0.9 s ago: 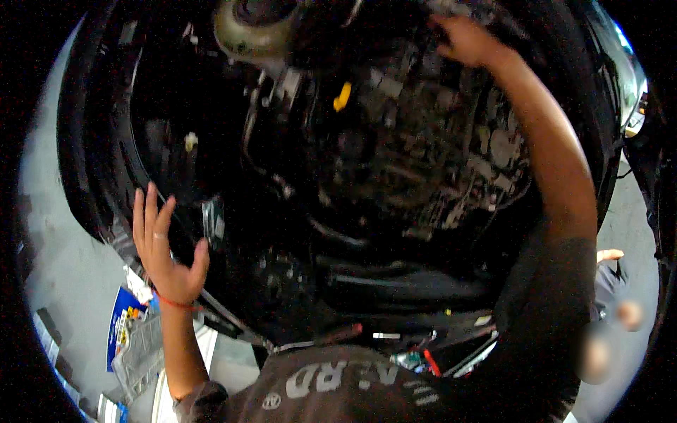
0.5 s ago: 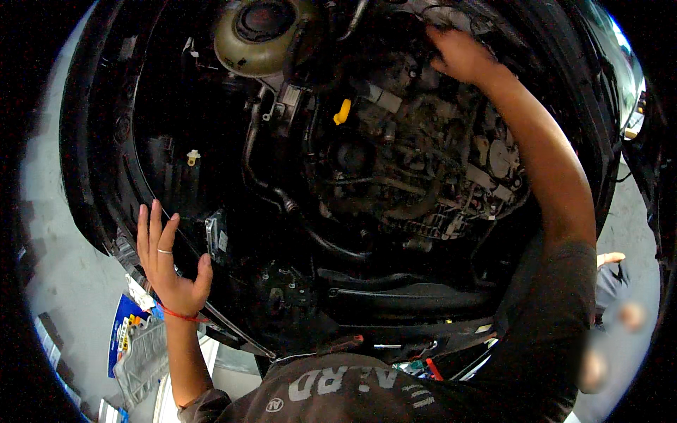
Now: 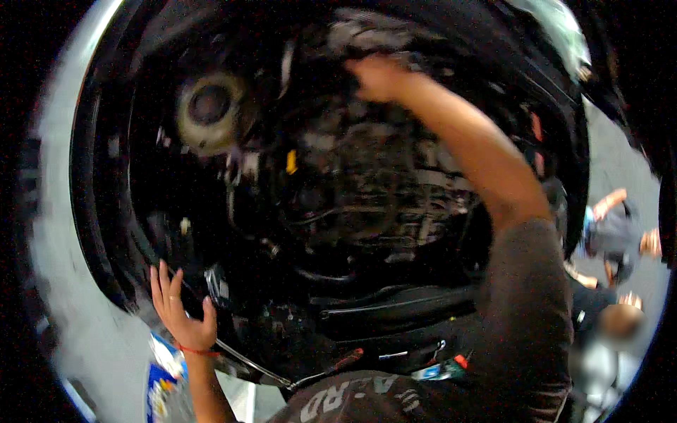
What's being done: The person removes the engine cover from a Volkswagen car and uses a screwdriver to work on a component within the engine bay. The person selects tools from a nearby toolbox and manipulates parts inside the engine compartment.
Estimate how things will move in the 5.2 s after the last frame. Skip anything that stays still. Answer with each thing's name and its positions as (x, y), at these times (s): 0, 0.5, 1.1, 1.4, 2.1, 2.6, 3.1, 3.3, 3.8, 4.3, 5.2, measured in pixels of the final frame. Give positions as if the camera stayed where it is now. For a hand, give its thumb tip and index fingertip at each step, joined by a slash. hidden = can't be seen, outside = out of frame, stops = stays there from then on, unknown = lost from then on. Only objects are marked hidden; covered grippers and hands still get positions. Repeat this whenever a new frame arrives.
tool cart drawer with sockets: hidden (514, 352) (514, 352) (514, 352) (513, 348) (512, 342) (506, 333) hidden hidden hidden hidden
left hand: (201, 298)/(177, 270) (185, 267)/(151, 253) (423, 380)/(424, 362) (424, 401)/(420, 401) (422, 346)/(415, 346) (476, 327)/(473, 329) (510, 313)/(507, 312) (511, 316)/(507, 316) (502, 319)/(496, 319) stops
right hand: (363, 94)/(348, 67) (475, 344)/(476, 339) (410, 403)/(407, 402) (399, 397)/(397, 395) (490, 371)/(489, 366) (490, 369)/(484, 364) (485, 364)/(484, 357) (485, 360)/(480, 353) (474, 357)/(470, 351) (480, 361)/(482, 362) (478, 361)/(481, 362)

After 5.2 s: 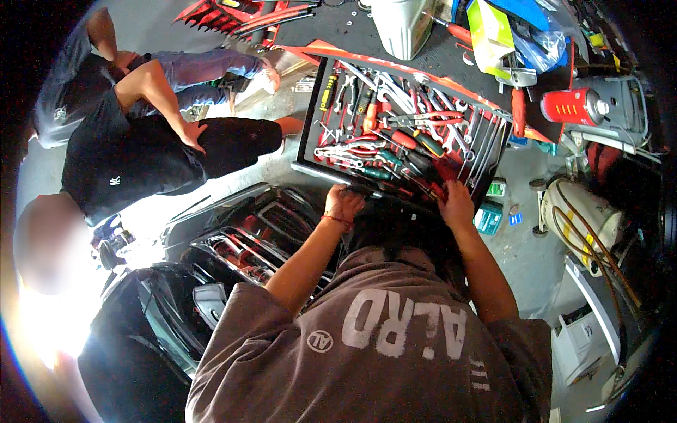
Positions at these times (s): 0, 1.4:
tool cart drawer with pliers and wrenches: (400, 135) (384, 135)
left hand: (342, 183)/(353, 182) (348, 148)/(367, 156)
right hand: (441, 199)/(447, 187) (460, 168)/(462, 157)

